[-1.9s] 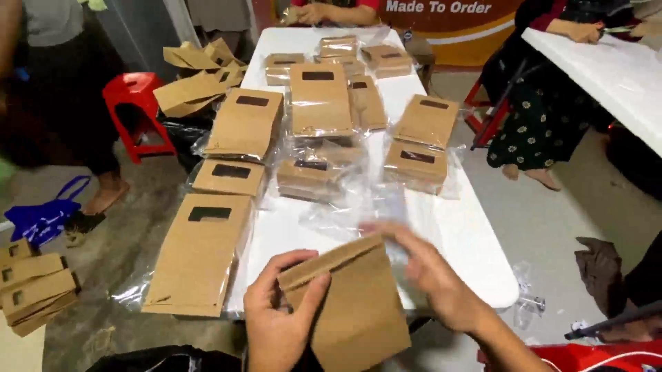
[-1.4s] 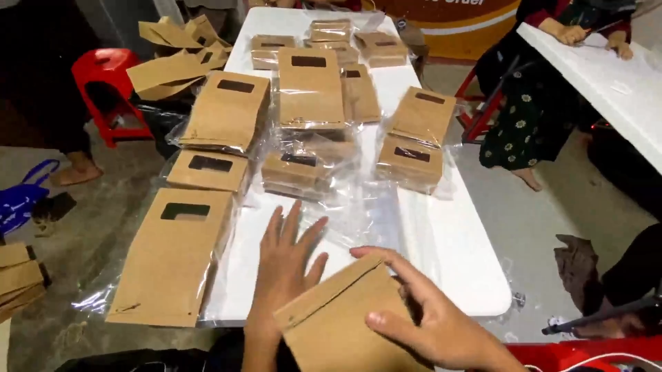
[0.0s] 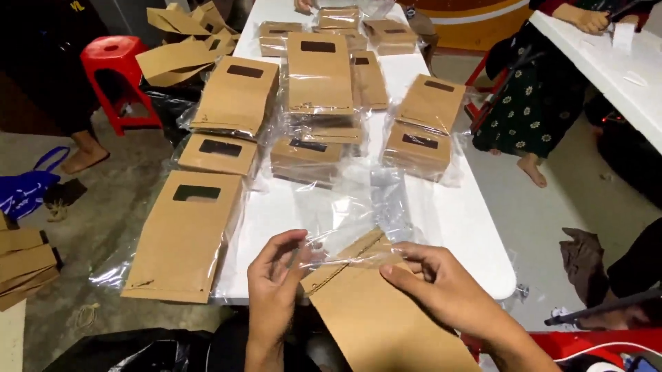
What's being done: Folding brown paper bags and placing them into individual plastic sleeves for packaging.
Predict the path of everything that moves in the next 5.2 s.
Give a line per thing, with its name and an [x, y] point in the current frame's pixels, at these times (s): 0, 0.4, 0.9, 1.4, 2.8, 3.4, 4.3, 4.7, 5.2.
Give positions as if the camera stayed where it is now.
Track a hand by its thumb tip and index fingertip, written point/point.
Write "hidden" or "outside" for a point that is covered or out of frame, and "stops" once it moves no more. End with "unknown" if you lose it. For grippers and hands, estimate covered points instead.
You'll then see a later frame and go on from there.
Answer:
brown paper window bag: [383, 315] [379, 346] [383, 329] [407, 279] [398, 312] [408, 304] [376, 298] [387, 295] [389, 296]
clear plastic sleeve: [341, 222] [337, 232] [350, 237] [344, 216] [340, 220] [342, 214] [345, 205] [354, 202] [359, 198]
left hand: [309, 256]/[306, 235] [294, 262]/[288, 231] [330, 266]/[325, 242] [301, 271]/[323, 237] [301, 263]/[308, 247] [299, 274]/[302, 238] [306, 267]/[304, 259] [311, 259]/[307, 245] [310, 254]/[308, 235]
right hand: [388, 272]/[383, 261] [386, 337]/[383, 336] [437, 304]/[433, 300] [437, 291]/[479, 253] [392, 288]/[370, 265] [404, 273]/[391, 254] [393, 291]/[371, 260] [399, 279]/[384, 254] [401, 270]/[388, 251]

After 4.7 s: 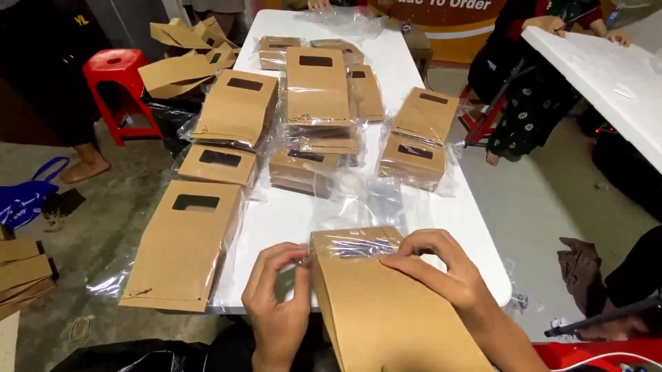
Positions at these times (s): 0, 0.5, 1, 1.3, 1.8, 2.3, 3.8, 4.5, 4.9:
brown paper window bag: [385, 305] [387, 306] [390, 302] [394, 304] [401, 306] [406, 303] [401, 308] [394, 307] [396, 300]
right hand: [396, 288]/[381, 263] [398, 279]/[385, 260] [396, 278]/[386, 256] [396, 274]/[386, 254] [400, 272]/[389, 254] [402, 269]/[391, 255] [401, 274]/[388, 259] [396, 278]/[385, 260] [402, 270]/[391, 253]

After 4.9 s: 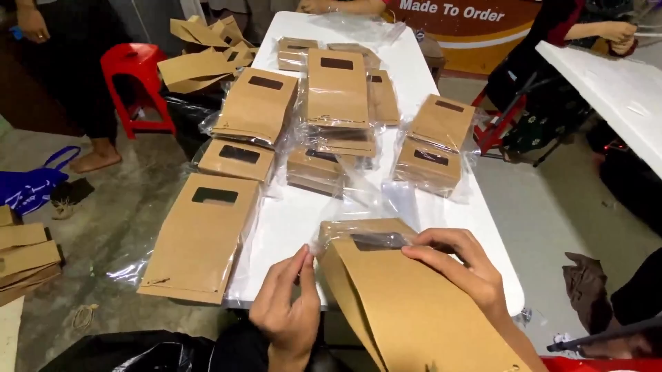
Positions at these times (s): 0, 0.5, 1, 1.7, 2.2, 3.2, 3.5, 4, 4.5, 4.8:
brown paper window bag: [405, 302] [395, 290] [390, 292] [418, 150] [386, 112] [400, 94] [411, 147] [328, 281] [312, 299] [282, 295]
clear plastic sleeve: [357, 207] [365, 202] [372, 211] [437, 115] [411, 85] [387, 74] [384, 103] [322, 201] [302, 209] [228, 209]
sleeved brown window bag: [202, 238] [202, 238] [202, 238] [221, 202] [257, 132] [277, 93] [268, 98] stops
sleeved brown window bag: [236, 160] [236, 160] [236, 160] [241, 139] [265, 82] [274, 49] [265, 53] stops
sleeved brown window bag: [255, 105] [255, 105] [255, 105] [254, 92] [280, 46] [292, 20] [276, 26] stops
sleeved brown window bag: [318, 169] [318, 169] [318, 169] [318, 169] [334, 138] [332, 103] [322, 104] stops
sleeved brown window bag: [337, 89] [337, 89] [337, 89] [337, 89] [344, 61] [331, 37] [320, 41] stops
sleeved brown window bag: [342, 143] [342, 143] [342, 143] [342, 143] [341, 110] [331, 80] [329, 81] hidden hidden hidden
sleeved brown window bag: [383, 97] [383, 97] [383, 97] [383, 97] [377, 64] [378, 50] [369, 56] stops
sleeved brown window bag: [443, 121] [443, 121] [443, 121] [448, 95] [441, 70] hidden hidden hidden hidden hidden
left hand: [307, 258]/[303, 247] [316, 282]/[320, 280] [289, 287]/[275, 277] [271, 255]/[228, 204] [309, 174]/[267, 137] [320, 127]/[282, 94] [316, 154]/[287, 113] [260, 286]/[287, 268] [262, 288]/[280, 279] [230, 301]/[246, 281]
right hand: [412, 272]/[402, 254] [409, 266]/[406, 249] [406, 289]/[401, 263] [434, 157]/[438, 137] [394, 112]/[400, 98] [392, 92]/[412, 76] [395, 147]/[415, 124] [354, 277]/[336, 263] [342, 307]/[339, 286] [331, 337]/[331, 272]

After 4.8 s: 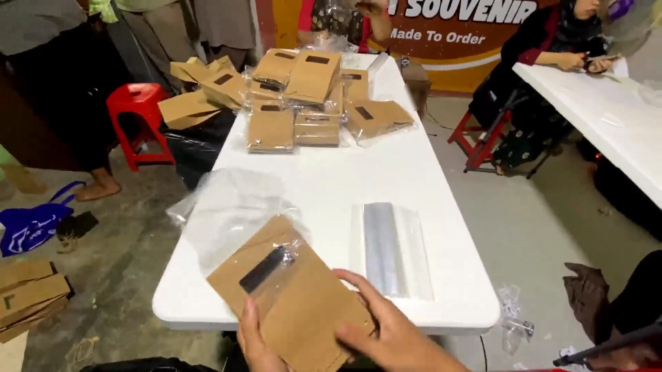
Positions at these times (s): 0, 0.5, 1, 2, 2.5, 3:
brown paper window bag: [292, 300] [293, 305] [329, 316] [304, 228] [299, 256] [273, 247]
clear plastic sleeve: [240, 227] [215, 244] [276, 234] [304, 181] [284, 171] [235, 168]
left hand: [245, 309]/[259, 293] [253, 311]/[253, 297] [285, 306]/[283, 281] [294, 247]/[272, 204] [267, 239]/[278, 227] [239, 223]/[244, 229]
right hand: [336, 329]/[334, 275] [342, 308]/[334, 273] [340, 280]/[332, 238] [367, 215]/[343, 187] [335, 234]/[339, 222] [385, 241]/[391, 227]

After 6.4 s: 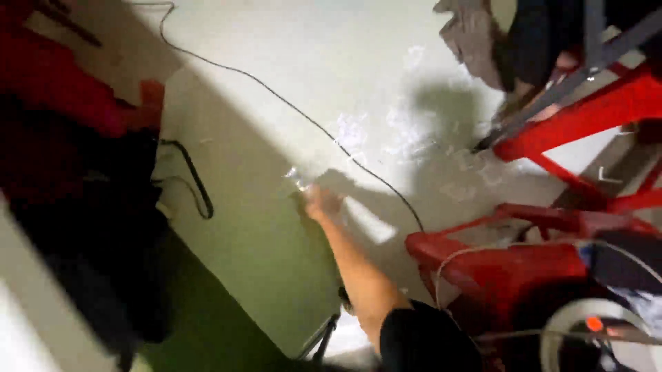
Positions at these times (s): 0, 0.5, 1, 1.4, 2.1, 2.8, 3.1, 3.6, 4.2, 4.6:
sleeved brown window bag: [308, 191] [232, 120] hidden hidden outside outside hidden hidden hidden hidden
right hand: [313, 200]/[315, 195] [263, 111]/[274, 108] unknown

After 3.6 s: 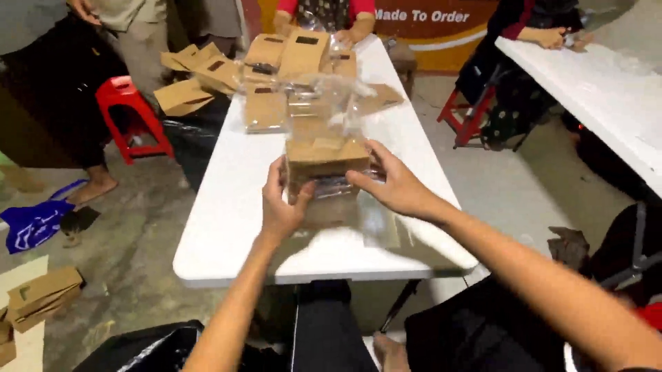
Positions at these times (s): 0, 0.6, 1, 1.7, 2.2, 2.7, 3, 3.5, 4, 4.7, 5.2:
brown paper window bag: [328, 178] [332, 173] [317, 174] [321, 169] [309, 152] [323, 156] [315, 157] [296, 146] [278, 141] stops
clear plastic sleeve: [326, 134] [331, 135] [319, 155] [321, 164] [309, 155] [323, 161] [315, 161] [300, 152] [287, 152] stops
left hand: [315, 182]/[294, 158] [321, 195]/[308, 185] [323, 186]/[302, 167] [319, 208]/[305, 192] [305, 153]/[294, 148] [309, 178]/[310, 172] [316, 176]/[305, 168] [311, 180]/[296, 161] [290, 163]/[281, 157] [286, 159]/[273, 152] [286, 154]/[266, 148]
right hand: [344, 180]/[361, 140] [339, 175]/[350, 152] [333, 192]/[350, 172] [330, 179]/[354, 147] [326, 175]/[332, 155] [352, 148]/[360, 123] [343, 165]/[360, 138] [334, 193]/[338, 167] [328, 190]/[339, 163] [350, 172]/[342, 156] [355, 189]/[339, 155]

